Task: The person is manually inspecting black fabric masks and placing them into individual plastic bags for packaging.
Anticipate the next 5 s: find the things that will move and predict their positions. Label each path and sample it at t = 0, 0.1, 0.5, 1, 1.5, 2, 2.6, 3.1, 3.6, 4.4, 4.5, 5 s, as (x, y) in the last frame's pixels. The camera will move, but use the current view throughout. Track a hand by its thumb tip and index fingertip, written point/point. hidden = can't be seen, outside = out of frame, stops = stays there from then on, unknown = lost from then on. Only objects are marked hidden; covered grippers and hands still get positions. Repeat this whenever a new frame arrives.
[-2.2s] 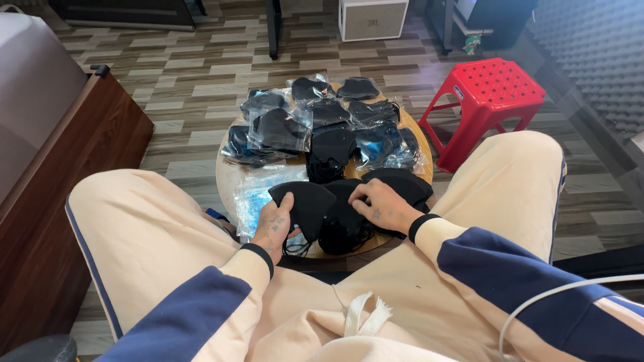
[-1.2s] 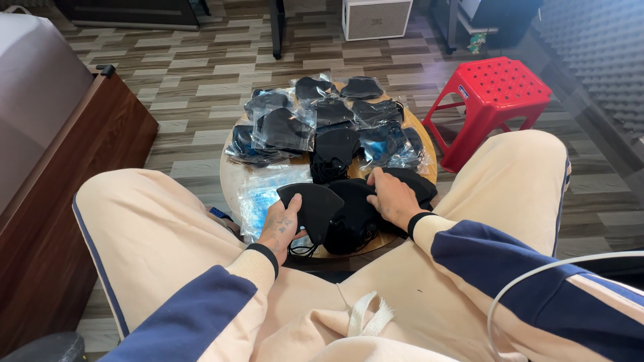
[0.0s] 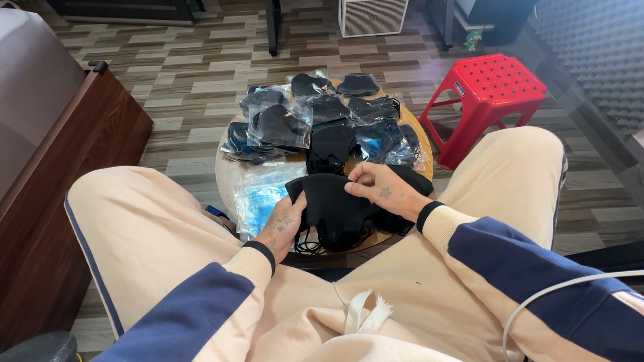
stack of black fabric masks: (300, 196) (300, 196) (322, 204) (330, 198) (334, 203) (304, 199) (305, 201) (304, 201) (295, 195) (325, 204) (325, 204) (329, 199)
black fabric mask: hidden hidden hidden hidden hidden (344, 207) (347, 206) (351, 195) (348, 198) (332, 203) (332, 204) hidden
left hand: (311, 185)/(312, 190) (315, 183)/(316, 189) (309, 176)/(317, 188) (293, 172)/(310, 166) (319, 177)/(330, 177) (291, 184)/(280, 192) (293, 185)/(280, 194) (296, 184)/(283, 193) (283, 183)/(274, 193) (304, 169)/(316, 187) (311, 180)/(313, 193) (292, 175)/(306, 170)
right hand: (351, 188)/(351, 184) (347, 189)/(349, 185) (346, 187)/(348, 182) (347, 178)/(341, 192) (343, 178)/(340, 193) (355, 207)/(357, 206) (361, 200)/(366, 192) (366, 182)/(369, 177) (362, 179)/(356, 177) (341, 193)/(345, 185) (342, 192)/(345, 181) (345, 182)/(342, 197)

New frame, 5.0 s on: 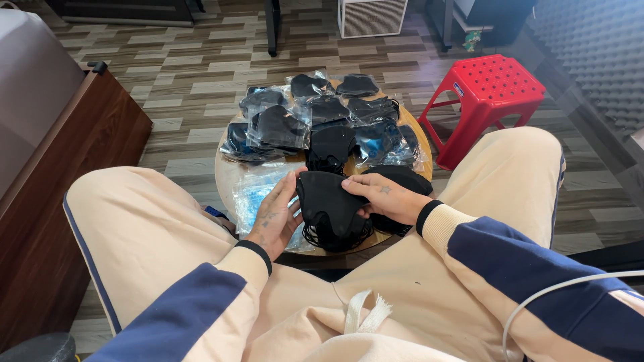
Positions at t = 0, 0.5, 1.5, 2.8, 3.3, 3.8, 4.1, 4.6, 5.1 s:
stack of black fabric masks: (329, 199) (329, 201) (301, 200) (290, 196) (306, 197) (322, 203) (329, 203) stops
black fabric mask: hidden hidden (343, 208) (351, 196) (331, 211) (330, 207) hidden hidden hidden
left hand: (292, 176)/(306, 171) (294, 175)/(307, 172) (290, 192)/(282, 194) (281, 188)/(272, 191) (321, 197)/(317, 197) (312, 179)/(317, 194) (298, 172)/(314, 171) (296, 175)/(305, 167) (312, 177)/(324, 180)
right hand: (344, 182)/(342, 198) (341, 186)/(340, 200) (355, 210)/(356, 208) (368, 183)/(367, 174) (341, 197)/(343, 190) (340, 190)/(343, 183) (344, 181)/(341, 195) stops

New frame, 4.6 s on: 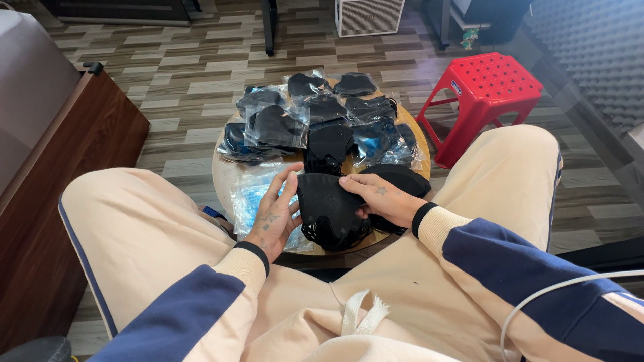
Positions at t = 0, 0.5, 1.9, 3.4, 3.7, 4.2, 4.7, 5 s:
stack of black fabric masks: (328, 200) (329, 201) (292, 195) (307, 197) (324, 200) stops
black fabric mask: hidden hidden (342, 205) (327, 201) (327, 202) hidden hidden hidden
left hand: (293, 175)/(303, 167) (310, 176)/(322, 179) (282, 185)/(272, 190) (308, 177)/(314, 188) (294, 171)/(318, 184) (294, 172)/(307, 167) (288, 170)/(305, 167) (296, 169)/(314, 168)
right hand: (342, 179)/(340, 196) (341, 177)/(340, 191) (365, 197)/(362, 190) (340, 190)/(343, 187) (340, 189)/(342, 180) (339, 184)/(338, 186) (341, 183)/(335, 195) (341, 179)/(337, 190)

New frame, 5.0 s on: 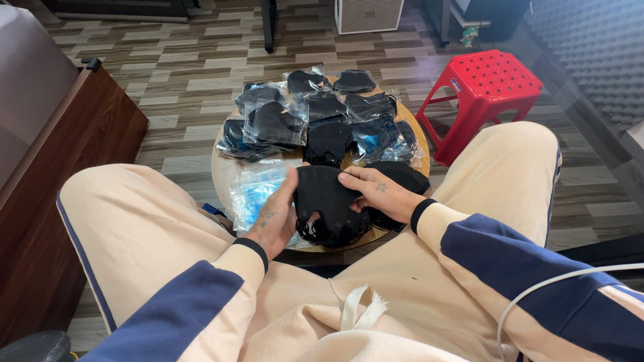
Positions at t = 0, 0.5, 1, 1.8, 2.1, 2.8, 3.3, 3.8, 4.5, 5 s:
stack of black fabric masks: (325, 195) (294, 196) (297, 198) (289, 192) (296, 185) (315, 195) (328, 198) (329, 200) (311, 196) (299, 192)
black fabric mask: hidden (341, 204) (341, 204) (339, 206) (324, 203) (327, 202) hidden hidden hidden hidden
left hand: (294, 165)/(313, 165) (284, 188)/(276, 194) (288, 186)/(278, 193) (284, 182)/(275, 188) (307, 187)/(303, 186) (305, 177)/(304, 185) (291, 170)/(308, 165) (293, 171)/(310, 168) (300, 186)/(295, 187) (287, 185)/(280, 182)
right hand: (340, 176)/(336, 187) (355, 196)/(355, 194) (358, 205)/(358, 198) (355, 187)/(348, 183) (346, 189)/(345, 184) (339, 181)/(341, 176) (342, 175)/(336, 190) (341, 176)/(333, 191) (345, 181)/(342, 187) (355, 212)/(352, 204)

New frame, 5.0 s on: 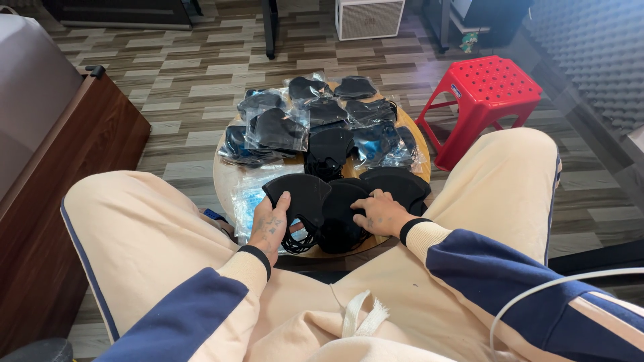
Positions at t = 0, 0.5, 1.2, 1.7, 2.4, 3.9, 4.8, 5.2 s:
stack of black fabric masks: (299, 197) (296, 197) (299, 192) (323, 200) (329, 201) (300, 204) (296, 202) (287, 194)
black fabric mask: (342, 209) (344, 206) (325, 207) (326, 205) hidden hidden hidden hidden
black fabric mask: hidden hidden hidden hidden hidden (343, 210) (347, 196) (327, 214)
left hand: (287, 191)/(281, 187) (291, 189)/(281, 186) (304, 193)/(300, 183) (298, 174)/(304, 183) (296, 180)/(308, 172) (294, 192)/(285, 195) stops
right hand: (355, 217)/(353, 209) (360, 190)/(361, 182) (346, 191)/(346, 187) (345, 190)/(350, 188) (343, 178)/(339, 196) (353, 215)/(354, 206) (368, 178)/(366, 173) (341, 197)/(332, 194)

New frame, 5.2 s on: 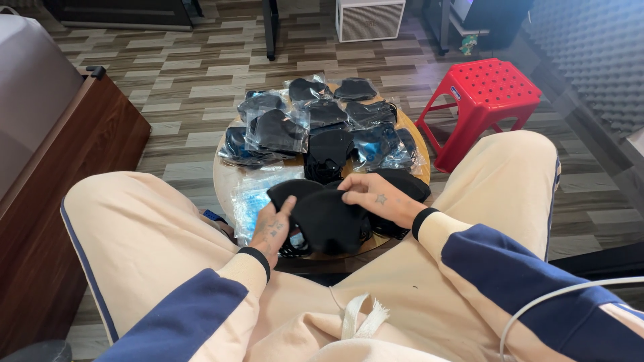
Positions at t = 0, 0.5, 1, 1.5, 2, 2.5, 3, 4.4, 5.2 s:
stack of black fabric masks: (289, 195) (307, 198) (324, 206) (326, 206) (327, 207) (299, 201) (300, 201) (290, 196) (319, 207)
black fabric mask: hidden hidden hidden hidden hidden (341, 210) (341, 210) (325, 207) (328, 207)
left hand: (294, 193)/(282, 197) (311, 189)/(304, 191) (307, 180)/(309, 188) (293, 177)/(308, 172) (320, 194)/(322, 196) (290, 189)/(281, 193) (292, 189)/(282, 193) (297, 193)/(288, 195) (316, 178)/(308, 191)
right hand: (342, 198)/(334, 196) (341, 196)/(343, 193) (338, 186)/(337, 194) (341, 184)/(332, 199) (338, 181)/(334, 194) (351, 213)/(353, 211) (354, 217)/(356, 210) (347, 193)/(345, 186) (338, 186)/(341, 183)

